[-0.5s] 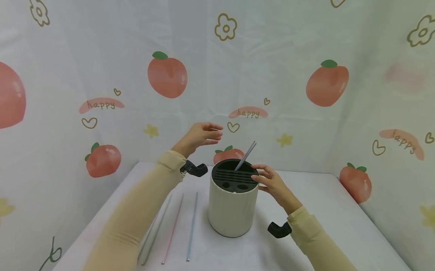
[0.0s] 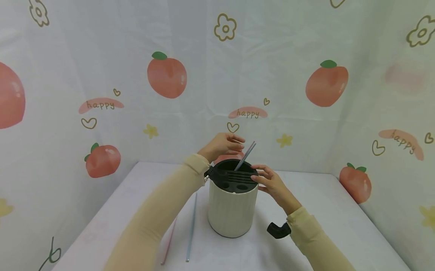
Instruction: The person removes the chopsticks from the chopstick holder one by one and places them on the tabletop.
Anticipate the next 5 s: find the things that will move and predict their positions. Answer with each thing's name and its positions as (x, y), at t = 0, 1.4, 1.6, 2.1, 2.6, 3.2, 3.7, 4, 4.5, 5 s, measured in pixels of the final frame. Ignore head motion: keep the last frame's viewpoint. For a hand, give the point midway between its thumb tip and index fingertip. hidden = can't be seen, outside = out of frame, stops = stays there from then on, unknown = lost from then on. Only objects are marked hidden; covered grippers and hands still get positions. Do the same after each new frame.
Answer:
pink chopstick: (243, 158) (226, 132) (208, 122) (177, 167) (168, 216) (167, 226) stops
left hand: (243, 144) (223, 110) (201, 94) (177, 138) (173, 187) (173, 203) (174, 206) (174, 206) (174, 207) (174, 192)

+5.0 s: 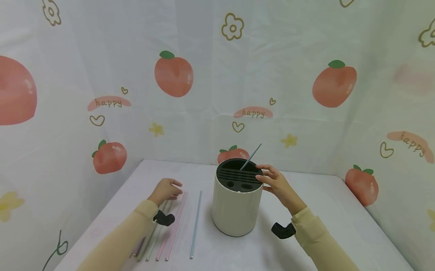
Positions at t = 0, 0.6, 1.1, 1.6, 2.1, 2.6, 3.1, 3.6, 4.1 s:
blue chopstick: (249, 159) (249, 159) (249, 159) (250, 159) (248, 156) (217, 113) (184, 163) (183, 209) (185, 221)
left hand: (179, 190) (218, 132) (249, 144) (252, 157) (250, 154) (212, 99) (181, 135) (184, 180) (189, 198)

